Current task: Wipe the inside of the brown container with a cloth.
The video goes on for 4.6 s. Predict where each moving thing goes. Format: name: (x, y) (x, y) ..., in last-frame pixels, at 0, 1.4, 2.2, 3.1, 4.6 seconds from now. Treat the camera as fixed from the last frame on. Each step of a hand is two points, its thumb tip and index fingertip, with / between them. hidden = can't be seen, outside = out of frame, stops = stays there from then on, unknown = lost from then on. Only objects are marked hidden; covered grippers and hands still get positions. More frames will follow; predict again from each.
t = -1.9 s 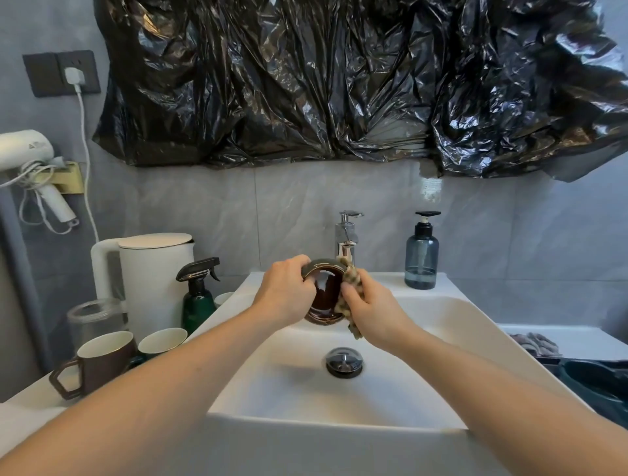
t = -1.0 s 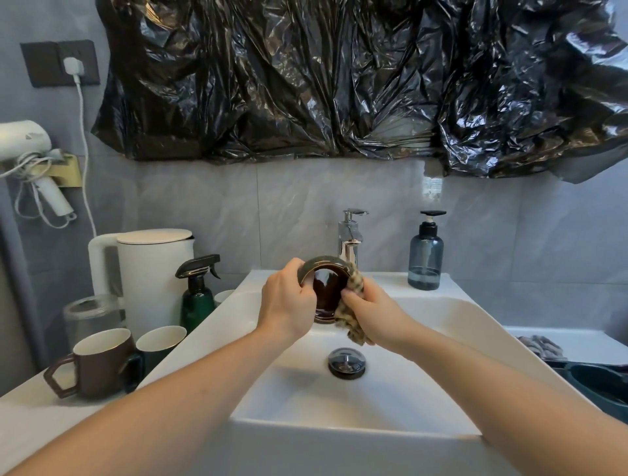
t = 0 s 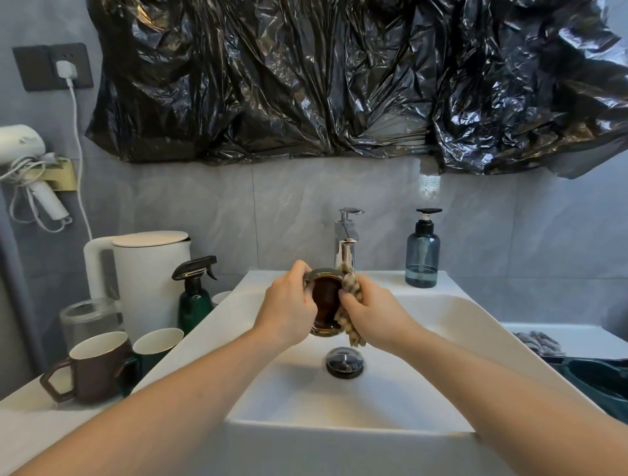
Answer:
brown glazed ceramic bowl: (326, 301) (333, 309) (323, 311) (334, 307) (333, 318)
checkered cloth: (349, 304) (358, 303) (345, 301) (358, 322) (353, 311)
left hand: (308, 281)/(312, 281) (325, 304)/(324, 296) (322, 305)/(319, 294) (332, 300)/(330, 289) (320, 297)/(322, 302)
right hand: (341, 288)/(340, 289) (347, 292)/(349, 290) (345, 298)/(335, 275) (356, 302)/(353, 310) (354, 306)/(341, 291)

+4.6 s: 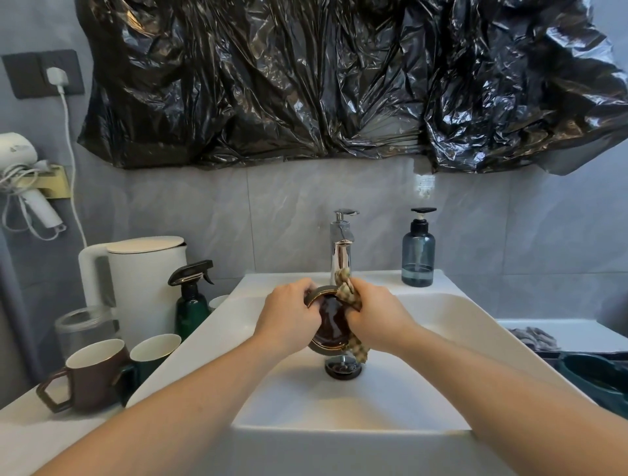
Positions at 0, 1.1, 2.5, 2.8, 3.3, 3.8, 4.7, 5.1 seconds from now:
brown glazed ceramic bowl: (331, 320) (334, 320) (320, 299) (319, 309) (321, 325) (312, 324) (309, 349) (306, 340)
checkered cloth: (350, 312) (360, 319) (334, 312) (345, 314) (347, 327) (335, 330) (337, 345) (336, 347)
left hand: (317, 299)/(319, 304) (327, 314)/(326, 308) (297, 325)/(310, 326) (310, 314)/(315, 320) (316, 303)/(316, 307) (298, 314)/(300, 323) (298, 319)/(294, 329) (294, 314)/(288, 319)
right hand: (351, 308)/(338, 293) (352, 303)/(348, 295) (310, 330)/(333, 291) (335, 279)/(332, 298) (330, 294)/(330, 307) (329, 324)/(324, 283) (326, 314)/(318, 321) (323, 324)/(311, 323)

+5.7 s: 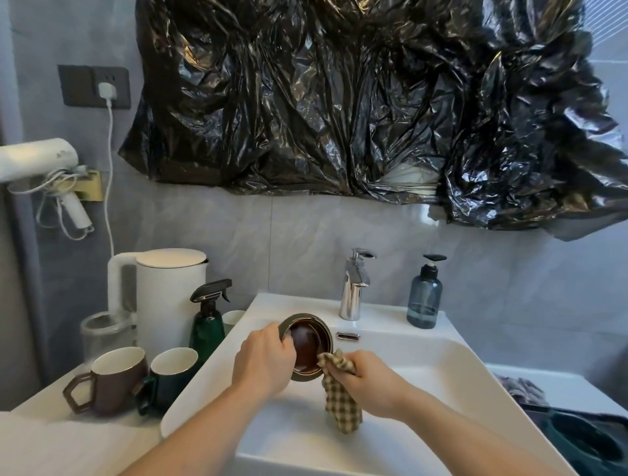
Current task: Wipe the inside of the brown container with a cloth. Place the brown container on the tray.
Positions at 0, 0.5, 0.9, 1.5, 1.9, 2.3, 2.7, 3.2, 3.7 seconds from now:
brown glazed ceramic bowl: (305, 346) (296, 341) (283, 329) (281, 328) (307, 345) (413, 407) (624, 414) outside outside
checkered cloth: (341, 393) (339, 336) (304, 296) (294, 298) (296, 307) stops
left hand: (286, 328)/(286, 334) (275, 323)/(276, 325) (257, 317)/(254, 313) (255, 317)/(258, 318) (290, 324)/(291, 334) (388, 364)/(401, 391) (482, 429)/(457, 440) (471, 432)/(453, 439) (470, 432)/(452, 438)
right hand: (326, 360)/(341, 386) (334, 312)/(336, 307) (299, 298)/(306, 281) (301, 305)/(301, 295) (344, 325)/(333, 331) (445, 396)/(427, 391) outside outside outside

